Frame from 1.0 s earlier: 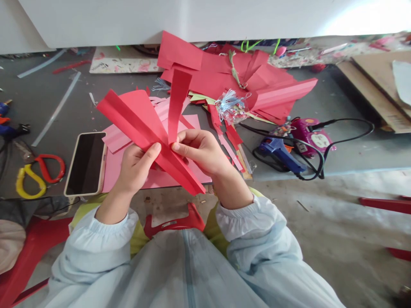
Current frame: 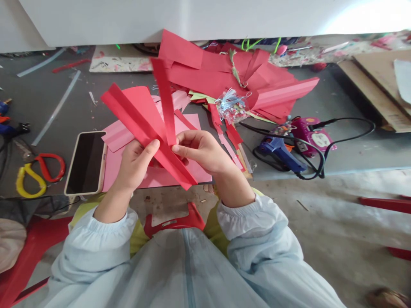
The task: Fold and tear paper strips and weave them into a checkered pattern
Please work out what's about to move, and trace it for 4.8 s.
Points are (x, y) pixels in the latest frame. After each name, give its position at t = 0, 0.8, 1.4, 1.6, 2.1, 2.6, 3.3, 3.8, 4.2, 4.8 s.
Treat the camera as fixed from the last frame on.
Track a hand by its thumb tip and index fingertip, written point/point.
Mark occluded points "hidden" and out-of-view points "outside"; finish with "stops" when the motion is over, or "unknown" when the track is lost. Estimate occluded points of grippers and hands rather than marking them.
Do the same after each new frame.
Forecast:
creased red paper sheet: (144, 127) (138, 120) (133, 119) (131, 117) (130, 117) (126, 115) (124, 114) stops
long red paper strip: (166, 101) (173, 88) (161, 110) (164, 119) (165, 126) (171, 134) stops
left hand: (160, 140)/(161, 151) (166, 146)/(168, 159) (164, 144)/(164, 159) (164, 144)/(163, 160) (163, 141)/(164, 156) (159, 140)/(159, 156) (157, 139)/(158, 153) (156, 138)/(156, 153) (155, 135)/(156, 150) (150, 132)/(151, 150)
right hand: (169, 156)/(174, 151) (168, 153)/(173, 149) (171, 155)/(174, 148) (170, 155)/(175, 152) (172, 154)/(176, 150) (172, 151)/(177, 148) (172, 153)/(177, 149) (171, 155)/(177, 150) (173, 152)/(177, 147) (173, 147)/(178, 147)

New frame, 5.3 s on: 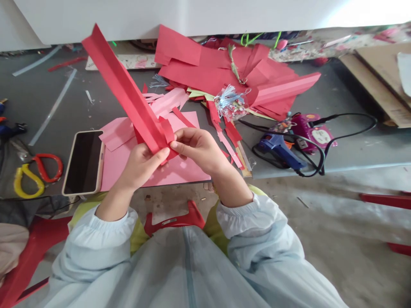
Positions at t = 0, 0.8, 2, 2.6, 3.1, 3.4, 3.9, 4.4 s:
creased red paper sheet: (132, 101) (119, 95) (109, 97) (111, 98) (119, 99) (133, 103) (155, 119) (163, 125)
long red paper strip: (167, 129) (166, 129) (171, 129) (187, 121) (215, 107) (214, 108) (206, 128) (230, 126)
left hand: (172, 148)/(166, 161) (170, 148)/(172, 154) (167, 143)/(168, 154) (164, 142)/(160, 157) (165, 144)/(162, 157) (171, 148)/(166, 159) (185, 163)/(177, 171) (190, 165)/(175, 175)
right hand: (165, 148)/(169, 146) (167, 146)/(169, 147) (167, 149)/(173, 149) (180, 136)/(188, 143) (219, 120)/(225, 131) (225, 114)/(230, 122) (205, 111)/(207, 118) (177, 129)/(181, 131)

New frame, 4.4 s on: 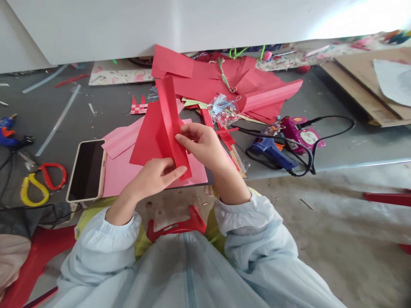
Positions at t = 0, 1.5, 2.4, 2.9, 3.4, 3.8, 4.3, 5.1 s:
creased red paper sheet: (161, 133) (168, 167) (163, 157) (179, 138) (186, 175) (178, 162) (182, 175) (171, 177)
left hand: (187, 169)/(173, 179) (161, 143)/(149, 122) (123, 135)/(118, 135) (125, 131)/(120, 114) (148, 179)/(152, 166) (149, 176)/(151, 163) (151, 172)/(128, 172) (158, 146)/(157, 158)
right hand: (173, 136)/(177, 138) (171, 149)/(176, 153) (200, 153)/(195, 143) (222, 131)/(225, 139) (229, 161)/(237, 164) (221, 155)/(227, 159) (209, 155)/(218, 159) (160, 156)/(159, 142)

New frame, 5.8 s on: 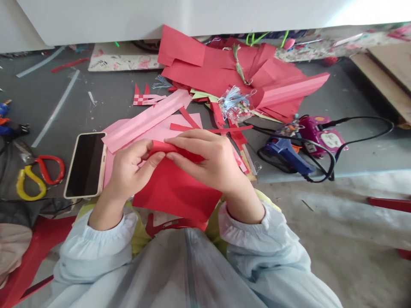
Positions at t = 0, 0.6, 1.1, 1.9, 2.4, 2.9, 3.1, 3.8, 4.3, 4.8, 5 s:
creased red paper sheet: (177, 184) (176, 183) (173, 179) (179, 184) (182, 180) (177, 183) (177, 186) (178, 191) (172, 186) (168, 179) (170, 179)
left hand: (165, 154)/(159, 162) (167, 153)/(163, 151) (156, 145)/(151, 149) (169, 159)/(165, 158) (167, 152)/(160, 150) (165, 152)/(158, 157) (165, 150)/(163, 154) (173, 152)/(169, 152) (156, 143)/(152, 145) (150, 138)/(143, 140) (151, 139)/(144, 142)
right hand: (170, 153)/(163, 146) (167, 159)/(165, 160) (175, 159)/(172, 146) (175, 162)/(176, 167) (184, 147)/(180, 153) (178, 151)/(176, 156) (176, 154)/(174, 159) (172, 153)/(170, 159) (179, 153)/(178, 159) (181, 160)/(182, 155) (183, 157)/(186, 156)

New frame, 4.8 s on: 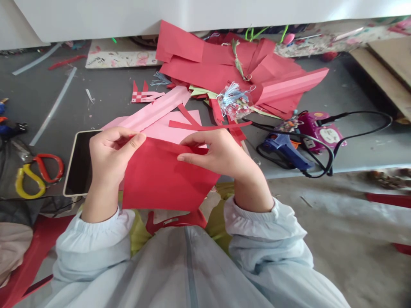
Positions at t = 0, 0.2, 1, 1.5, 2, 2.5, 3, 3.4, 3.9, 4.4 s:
creased red paper sheet: (167, 175) (169, 175) (181, 194) (179, 189) (177, 188) (177, 183) (178, 180) (180, 177) (181, 177) (185, 175)
left hand: (148, 135)/(141, 137) (149, 135)/(142, 139) (166, 165)/(166, 169) (162, 169)/(161, 175) (159, 168)/(157, 174) (160, 164)/(159, 168) (156, 162)/(151, 168) (159, 161)/(153, 168) (159, 160)/(153, 168) (161, 163)/(159, 165)
right hand: (179, 157)/(181, 152) (181, 154)/(184, 153) (178, 167)/(176, 169) (184, 171)/(180, 159) (185, 171)/(182, 167) (189, 146)/(188, 137) (186, 133)/(206, 150) (188, 134)/(206, 149) (191, 133)/(207, 150) (190, 144)/(199, 146)

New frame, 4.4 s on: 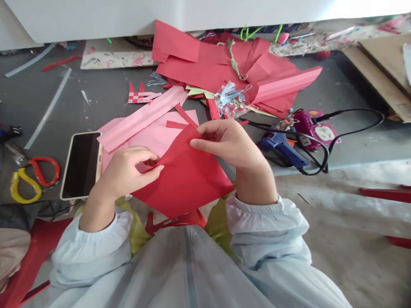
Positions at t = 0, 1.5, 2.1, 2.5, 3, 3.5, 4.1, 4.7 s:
creased red paper sheet: (183, 175) (179, 180) (182, 185) (180, 183) (180, 189) (179, 186) (181, 181) (179, 185)
left hand: (159, 165)/(157, 166) (169, 166)/(170, 148) (176, 167)/(175, 150) (170, 159)/(171, 151) (173, 163)/(176, 157) (173, 165)/(176, 158) (164, 165)/(167, 161) (170, 165)/(172, 166)
right hand: (187, 144)/(197, 146) (184, 156)/(180, 144) (181, 150)/(180, 139) (180, 149)/(176, 138) (178, 160)/(175, 159) (181, 155)/(181, 158) (191, 150)/(189, 155) (186, 158)/(183, 163)

